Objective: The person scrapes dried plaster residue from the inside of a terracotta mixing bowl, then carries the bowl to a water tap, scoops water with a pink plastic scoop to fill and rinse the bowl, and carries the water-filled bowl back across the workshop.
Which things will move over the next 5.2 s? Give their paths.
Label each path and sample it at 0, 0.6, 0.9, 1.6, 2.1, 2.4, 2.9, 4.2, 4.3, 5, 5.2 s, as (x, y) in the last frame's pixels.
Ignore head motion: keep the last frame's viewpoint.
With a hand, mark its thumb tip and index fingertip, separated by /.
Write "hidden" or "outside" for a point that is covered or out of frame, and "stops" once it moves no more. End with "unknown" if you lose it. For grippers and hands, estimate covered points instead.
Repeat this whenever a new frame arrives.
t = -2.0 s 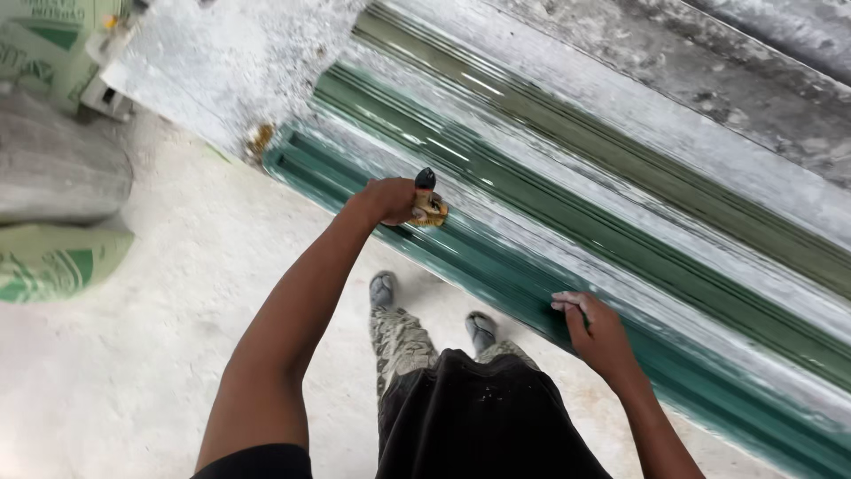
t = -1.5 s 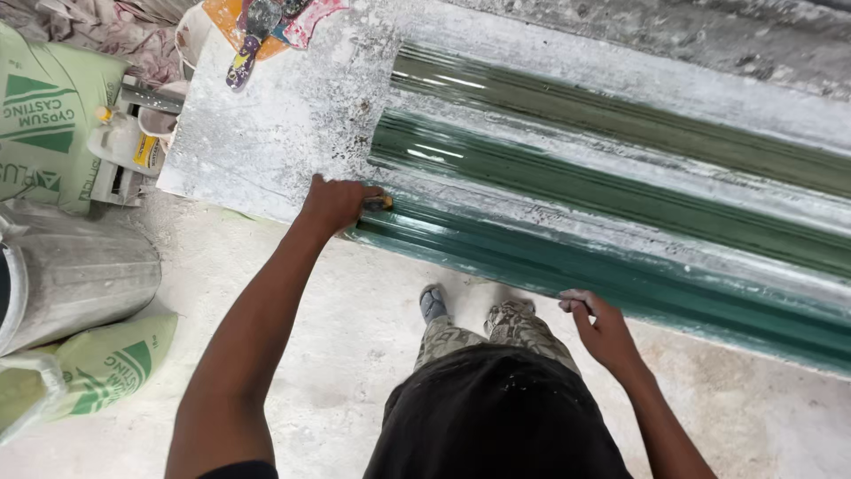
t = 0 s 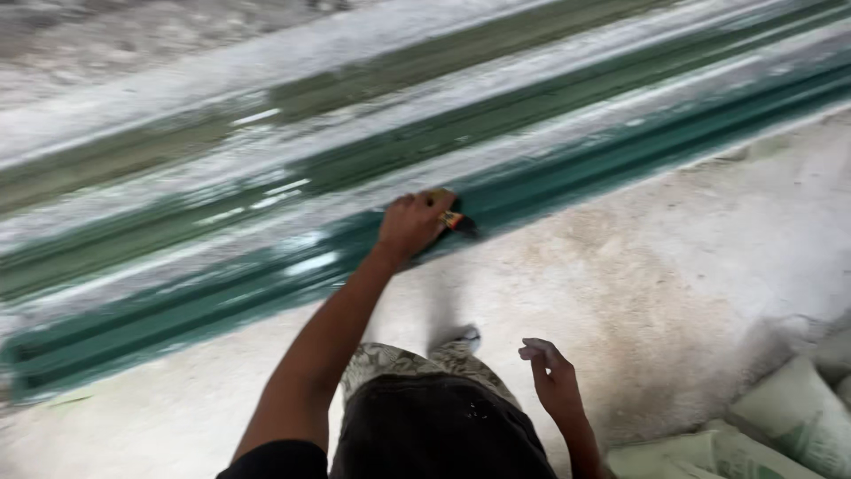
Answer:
wide paintbrush with wooden handle: (449, 217) (605, 157) (693, 139) outside outside outside outside (540, 152) (511, 159) (248, 249) (165, 276)
left hand: (445, 222)/(455, 195) (590, 164)/(609, 135) (672, 144)/(699, 114) (837, 92)/outside outside outside outside (538, 160)/(517, 135) (510, 168)/(488, 144) (270, 246)/(230, 237) (183, 277)/(138, 272)
right hand: (534, 353)/(527, 340) (671, 301)/(663, 290) (817, 274)/(805, 266) outside outside outside outside (638, 189)/(622, 199) (615, 196)/(599, 205) (344, 251)/(340, 257) (297, 256)/(296, 263)

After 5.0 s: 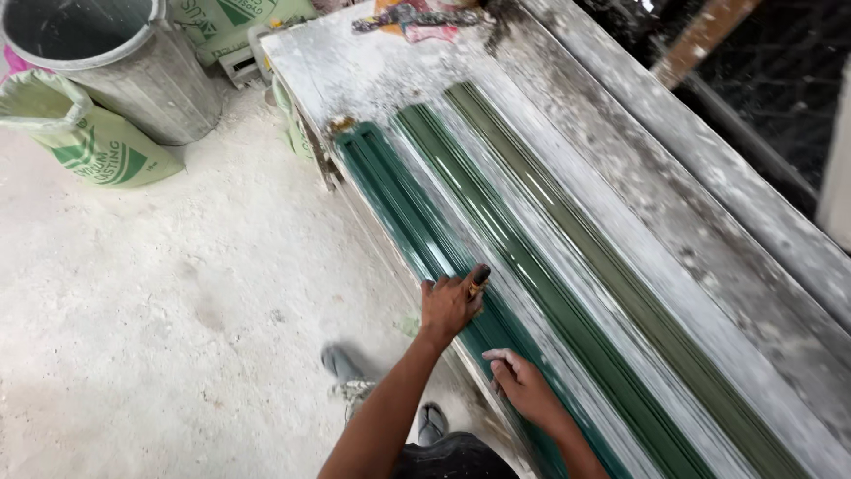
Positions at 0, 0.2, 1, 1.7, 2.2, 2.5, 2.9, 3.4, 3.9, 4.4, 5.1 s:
wide paintbrush with wooden handle: (475, 281) (434, 223) (380, 159) (340, 72) outside outside outside stops
terracotta mixing bowl: hidden hidden (384, 30) (384, 30) (384, 30) (384, 30) (384, 30) (387, 23) (384, 18) outside (359, 18)
black rectangular plastic container: hidden hidden (387, 47) (387, 47) (387, 47) (387, 47) (387, 47) (387, 47) (387, 44) outside (393, 70)
putty knife with purple and yellow handle: (382, 20) (382, 20) (382, 20) (382, 20) (382, 20) (382, 20) (382, 20) (402, 49) (417, 59) outside outside
left hand: (479, 295)/(479, 264) (435, 236)/(435, 207) (388, 189)/(396, 167) (342, 96)/(349, 92) outside (499, 8)/(491, 14) outside (373, 33)/(373, 47) (365, 38)/(360, 42) outside (320, 34)/(332, 57)
right hand: (495, 364)/(485, 359) (475, 320)/(466, 317) (415, 236)/(409, 241) (423, 181)/(422, 182) (374, 177)/(379, 178) (366, 142)/(371, 146) (366, 97)/(377, 113) (374, 102)/(387, 118) (406, 98)/(418, 104) outside (375, 56)/(415, 57)

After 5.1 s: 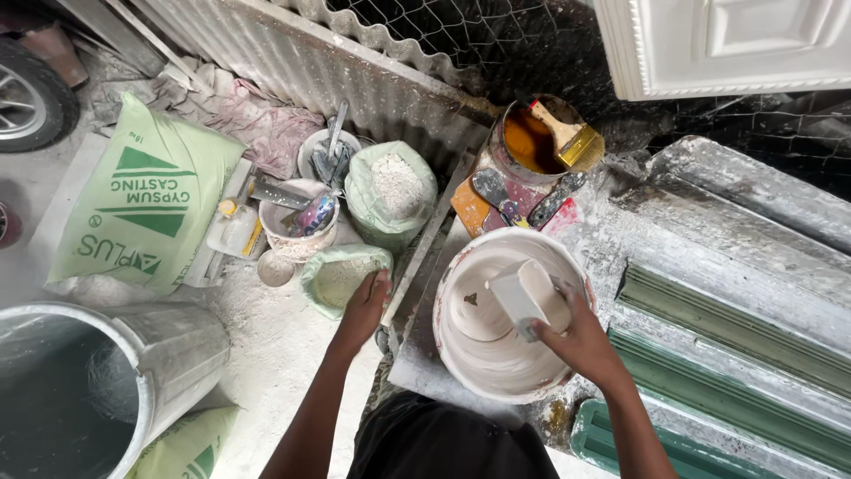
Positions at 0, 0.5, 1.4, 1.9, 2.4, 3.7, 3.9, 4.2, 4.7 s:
black rectangular plastic container: (528, 299) (512, 307) (507, 305) (496, 302) (498, 310) (521, 302) stops
left hand: (380, 279)/(388, 275) (415, 303)/(414, 305) (504, 291)/(482, 245) (495, 279)/(477, 259) (505, 293)/(486, 269) (499, 283)/(506, 265) (505, 294)/(492, 256) (490, 280)/(485, 249) (514, 302)/(499, 270)
right hand: (531, 324)/(554, 279) (517, 334)/(539, 291) (541, 310)/(530, 286) (527, 298)/(522, 284) (531, 294)/(508, 280) (518, 333)/(542, 284) (507, 336)/(545, 290) (504, 342)/(539, 287) (558, 283)/(513, 286)

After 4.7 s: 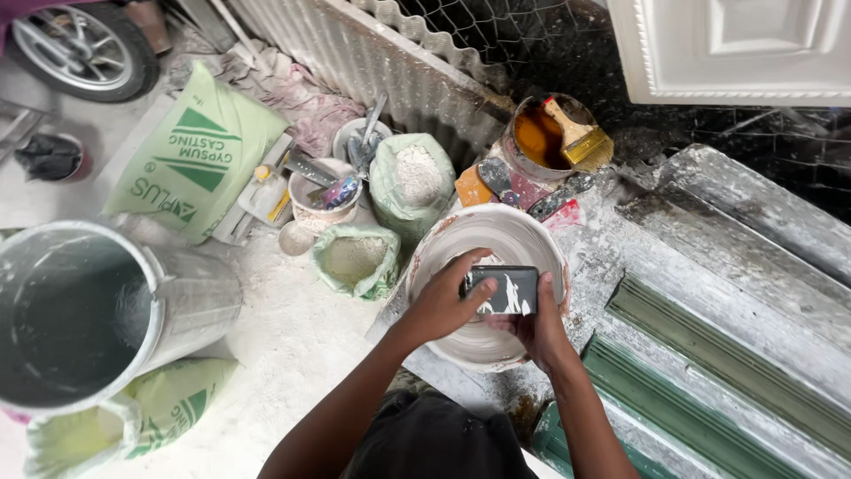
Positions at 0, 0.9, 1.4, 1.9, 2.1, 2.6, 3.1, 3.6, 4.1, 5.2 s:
terracotta mixing bowl: (488, 286) (488, 286) (488, 286) (488, 286) (479, 289) (515, 333) (543, 386) (477, 342) (395, 283) (442, 314)
black rectangular plastic container: (503, 290) (495, 278) (481, 284) (386, 259) (351, 243) (405, 229) (520, 251) (503, 234) stops
left hand: (494, 279)/(488, 252) (464, 284)/(458, 240) (477, 292)/(458, 241) (391, 259)/(377, 239) (358, 243)/(340, 230) (395, 231)/(390, 224) (515, 215)/(514, 233) (441, 284)/(454, 279) (331, 297)/(344, 273) (423, 280)/(404, 248)
right hand: (548, 278)/(507, 279) (525, 266)/(533, 236) (538, 285)/(547, 231) (525, 285)/(526, 270) (532, 292)/(540, 274) (572, 373)/(583, 346) (574, 456)/(590, 427) (579, 388)/(551, 364) (453, 260)/(427, 261) (502, 295)/(513, 267)

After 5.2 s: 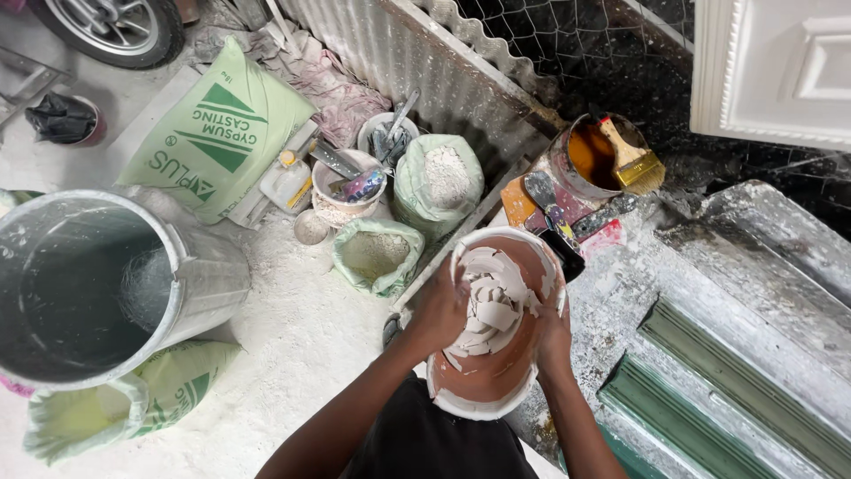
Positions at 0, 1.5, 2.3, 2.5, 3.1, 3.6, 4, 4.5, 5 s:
terracotta mixing bowl: (495, 322) (485, 315) (474, 297) (466, 290) (473, 306) (491, 319) (491, 323) (467, 311) (468, 316)
left hand: (469, 286)/(451, 251) (486, 246)/(483, 190) (467, 241)/(448, 185) (453, 231)/(443, 209) (432, 246)/(437, 224) (447, 257)/(451, 239) (433, 276)/(433, 259) (397, 296)/(389, 276) (418, 273)/(396, 249)
right hand: (542, 307)/(552, 280) (545, 293)/(542, 258) (510, 241)/(493, 214) (497, 231)/(477, 207) (529, 264)/(523, 242) (547, 301)/(544, 287) (552, 300)/(555, 289) (511, 264)/(534, 264) (530, 258)/(506, 251)

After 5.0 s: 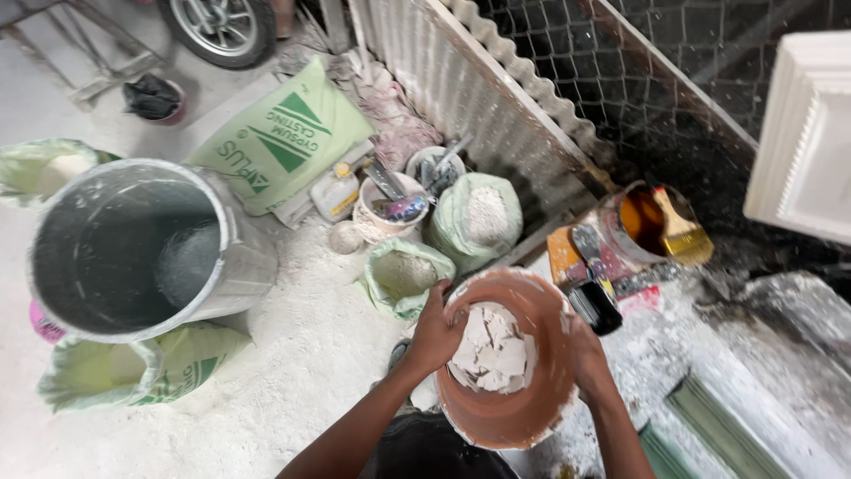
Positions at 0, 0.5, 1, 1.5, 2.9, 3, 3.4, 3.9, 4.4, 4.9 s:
terracotta mixing bowl: (508, 358) (501, 359) (559, 372) (536, 371) (401, 303) (403, 300) (413, 286) (428, 259) (432, 249) (465, 278)
left hand: (465, 305)/(447, 278) (452, 295)/(453, 271) (467, 333)/(465, 306) (458, 334)/(471, 314) (378, 278)/(376, 275) (380, 277)/(378, 275) (383, 259)/(385, 262) (414, 272)/(418, 237) (385, 208)/(388, 176) (398, 203)/(431, 218)
right hand: (576, 314)/(551, 302) (568, 325)/(571, 318) (598, 401)/(569, 381) (582, 392)/(567, 370) (435, 304)/(417, 296) (433, 302)/(413, 296) (451, 303)/(442, 297) (476, 306)/(466, 285) (492, 302)/(482, 276) (505, 338)/(523, 317)

